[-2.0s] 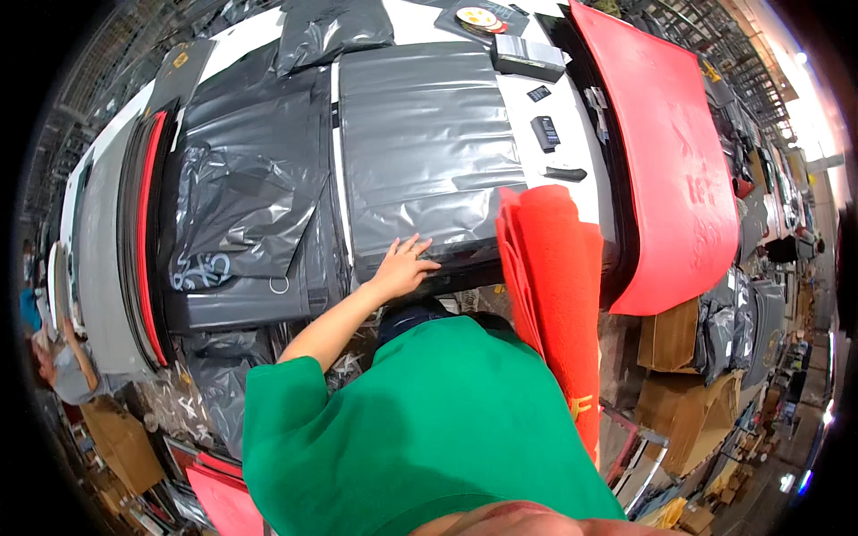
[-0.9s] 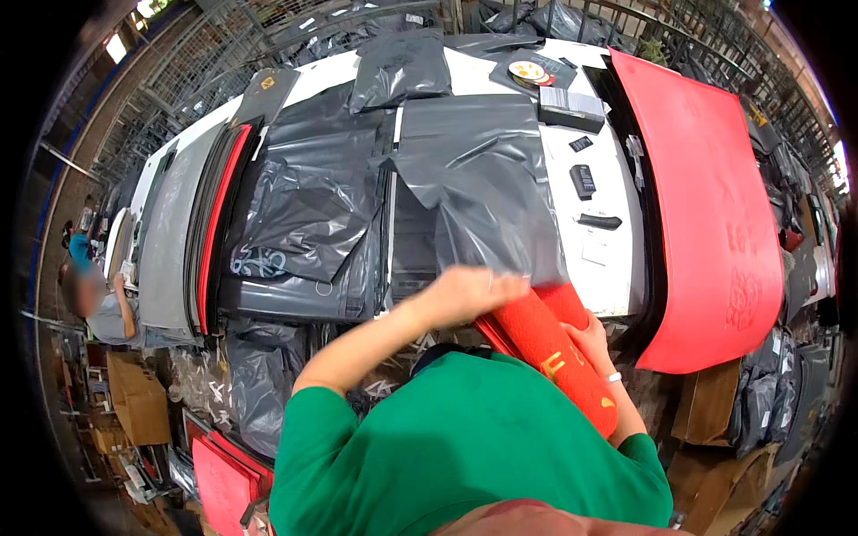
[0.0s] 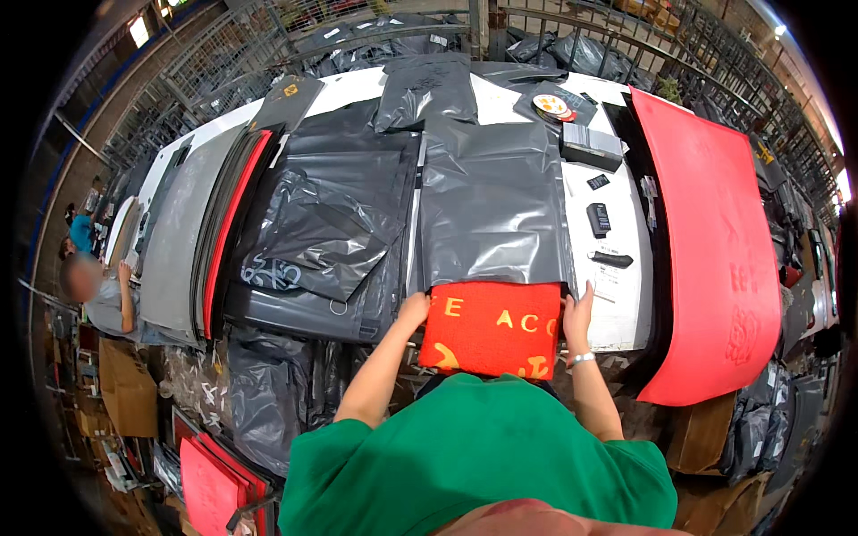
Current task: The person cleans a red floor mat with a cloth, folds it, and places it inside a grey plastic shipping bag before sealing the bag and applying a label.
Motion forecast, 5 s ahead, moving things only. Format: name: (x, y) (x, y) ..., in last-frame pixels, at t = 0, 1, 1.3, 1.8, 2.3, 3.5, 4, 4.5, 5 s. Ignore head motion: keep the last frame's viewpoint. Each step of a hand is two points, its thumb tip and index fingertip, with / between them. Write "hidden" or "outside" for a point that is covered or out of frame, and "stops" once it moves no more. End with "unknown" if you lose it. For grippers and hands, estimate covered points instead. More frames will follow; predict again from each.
grey plastic shipping bag: (491, 204) (489, 233) (486, 215) (484, 252) (480, 253) (486, 241) stops
left hand: (428, 292)/(424, 300) (425, 324)/(425, 318) (384, 276)/(390, 268) (415, 328)/(420, 310) (451, 390)/(450, 392) (419, 335)/(440, 325) (412, 344)/(427, 337) stops
right hand: (568, 293)/(578, 282) (551, 323)/(552, 331) (593, 265)/(583, 273) (555, 358)/(556, 365) (561, 367)/(556, 366) (587, 325)/(582, 313) stops

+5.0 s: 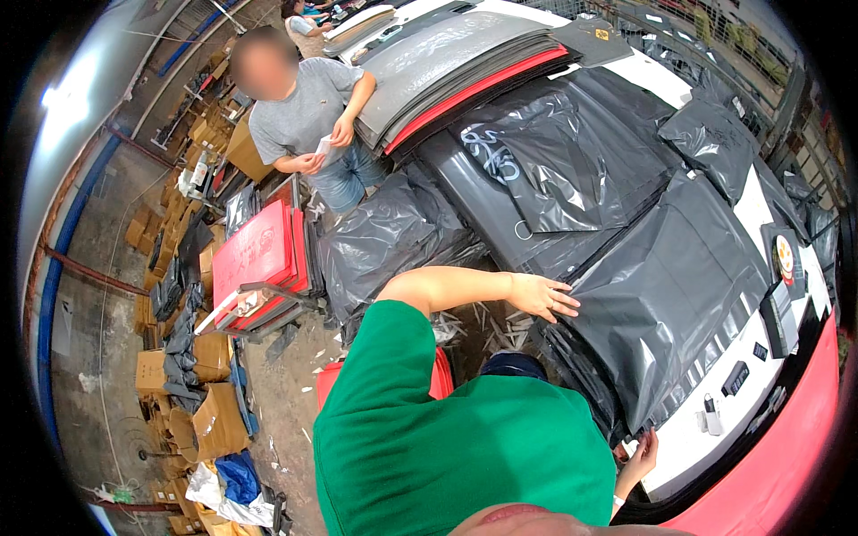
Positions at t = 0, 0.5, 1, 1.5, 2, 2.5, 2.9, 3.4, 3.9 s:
right hand: (646, 440)/(652, 429) (644, 441)/(650, 430) (643, 441)/(649, 430) (639, 446)/(644, 436) (627, 427)/(623, 406) (689, 389)/(674, 398) (669, 387)/(677, 388) (678, 429)/(683, 448) (683, 431)/(682, 435)

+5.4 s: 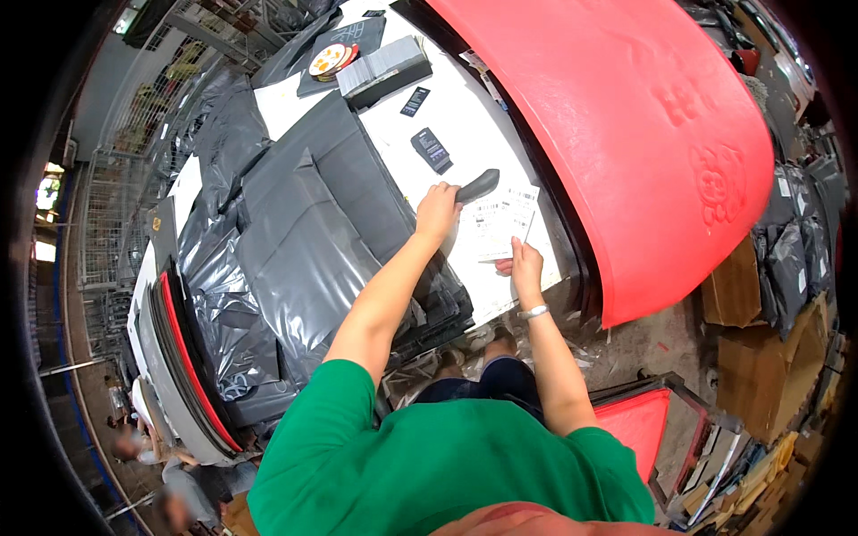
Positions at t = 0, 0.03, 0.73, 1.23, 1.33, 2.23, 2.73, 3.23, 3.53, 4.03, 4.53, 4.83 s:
grey plastic shipping bag: (315, 261) (315, 261) (315, 261) (315, 261) (315, 261) (327, 270) (318, 184) hidden hidden hidden hidden hidden
white shipping label: (501, 225) (501, 223) (437, 279) (326, 371) (337, 385) (338, 308) (343, 282) hidden hidden hidden hidden hidden
black utility knife: (476, 186) (474, 184) (472, 198) (471, 209) stops
left hand: (459, 207)/(457, 189) (458, 208)/(456, 190) (419, 313)/(426, 306) (347, 365)/(347, 369) (349, 367)/(348, 373) (318, 322)/(298, 315) (269, 257)/(257, 235) (310, 323)/(316, 309) (332, 355)/(345, 344) (449, 382)/(460, 374) (564, 371)/(571, 362) (576, 306)/(584, 301)
right hand: (514, 238)/(504, 251) (514, 236)/(503, 250) (467, 293)/(451, 296) (365, 355)/(359, 335) (351, 358)/(354, 351) (372, 324)/(355, 301) (393, 303)/(401, 261) (230, 117)/(227, 107) (515, 273)/(516, 260) (598, 304)/(636, 283) (621, 329)/(623, 322) (654, 325)/(658, 322)

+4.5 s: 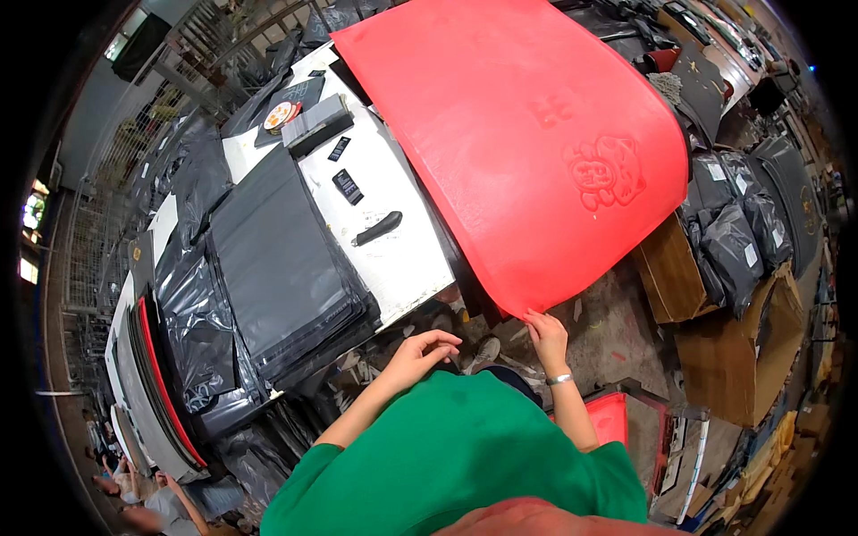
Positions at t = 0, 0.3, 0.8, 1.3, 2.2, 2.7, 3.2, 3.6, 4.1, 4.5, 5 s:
red floor mat with gold lettering: (516, 121) (516, 121) (515, 111) (510, 123) (522, 144) (518, 135) (520, 139) (522, 142) (525, 137) (520, 137) (520, 122)
grey shaggy cleaning cloth: (665, 88) (665, 88) (665, 88) (659, 81) (596, 148) (491, 212) (462, 197) (525, 207) (434, 208) (608, 91) (676, 104)
left hand: (449, 349)/(459, 343) (454, 292)/(464, 289) (558, 246)/(554, 226) (517, 259)/(503, 251) (541, 247)/(527, 245) (563, 259)/(549, 253) (558, 254)/(542, 250) (552, 247)/(536, 244) (549, 241)/(541, 234) (547, 251)/(533, 248) (567, 234)/(556, 234)
right hand: (529, 324)/(530, 316) (555, 312)/(558, 308) (596, 226)/(600, 224) (657, 97)/(657, 96) (619, 158)/(608, 143) (516, 222)/(498, 219) (483, 189)/(471, 190) (552, 205)/(540, 199) (442, 214)/(438, 214) (608, 81)/(601, 79) (606, 260)/(604, 222)

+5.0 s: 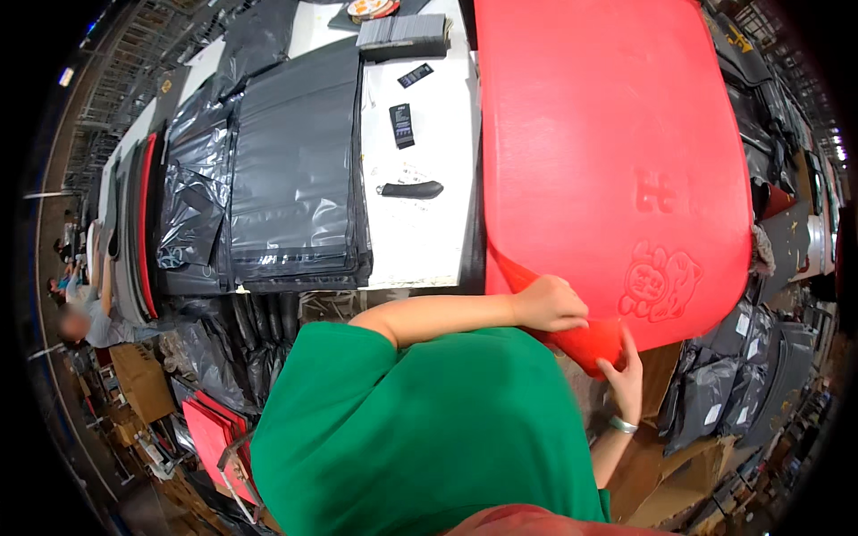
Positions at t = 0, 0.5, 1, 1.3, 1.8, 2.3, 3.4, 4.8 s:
red floor mat with gold lettering: (617, 167) (619, 180) (612, 165) (624, 151) (682, 159) (691, 185) (674, 356) (618, 228)
small black product card: (402, 125) (408, 125) (400, 117) (462, 142) (619, 234) hidden hidden hidden
left hand: (583, 326)/(574, 317) (414, 145)/(403, 114) (403, 118)/(401, 121) (605, 182)/(613, 171) (520, 72)/(532, 72) (667, 123)/(676, 96) (586, 330)/(615, 314) (669, 122)/(659, 107)
right hand: (598, 364)/(623, 326) (594, 397)/(600, 392) (578, 383)/(586, 370) (594, 373)/(604, 363) (666, 337)/(663, 342) (729, 362)/(730, 360) (753, 428)/(766, 406) (576, 343)/(606, 359)

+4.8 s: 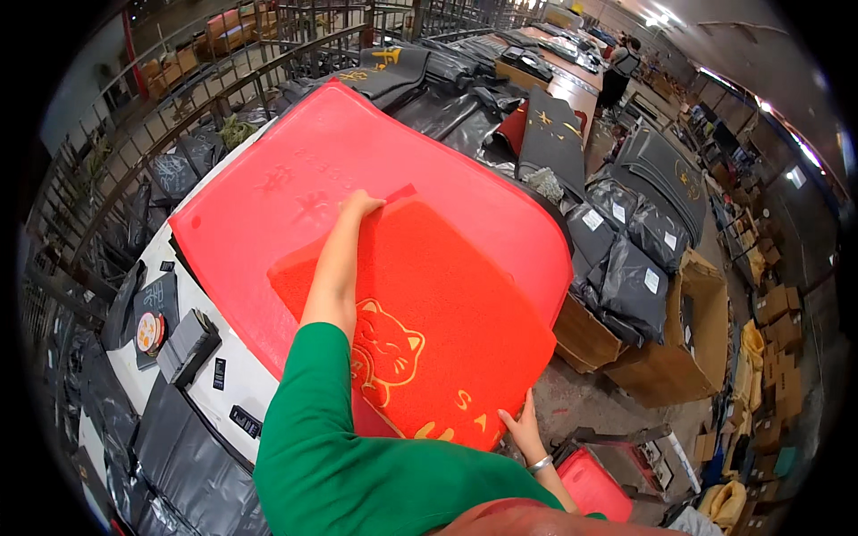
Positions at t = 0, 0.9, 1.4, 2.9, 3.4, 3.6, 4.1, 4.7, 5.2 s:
red floor mat with gold lettering: (429, 322) (465, 346) (424, 345) outside outside outside outside outside (339, 525)
grey plastic shipping bag: (188, 462) (188, 462) (188, 462) (188, 462) (223, 491) (219, 507) (211, 500) outside (233, 521)
left hand: (382, 202)/(367, 199) (426, 380)/(437, 352) (354, 339)/(345, 337) outside outside/(269, 528) outside outside outside outside
right hand: (498, 412)/(531, 387) (601, 373)/(584, 355) (399, 371)/(392, 355) (432, 534)/(425, 515) unknown

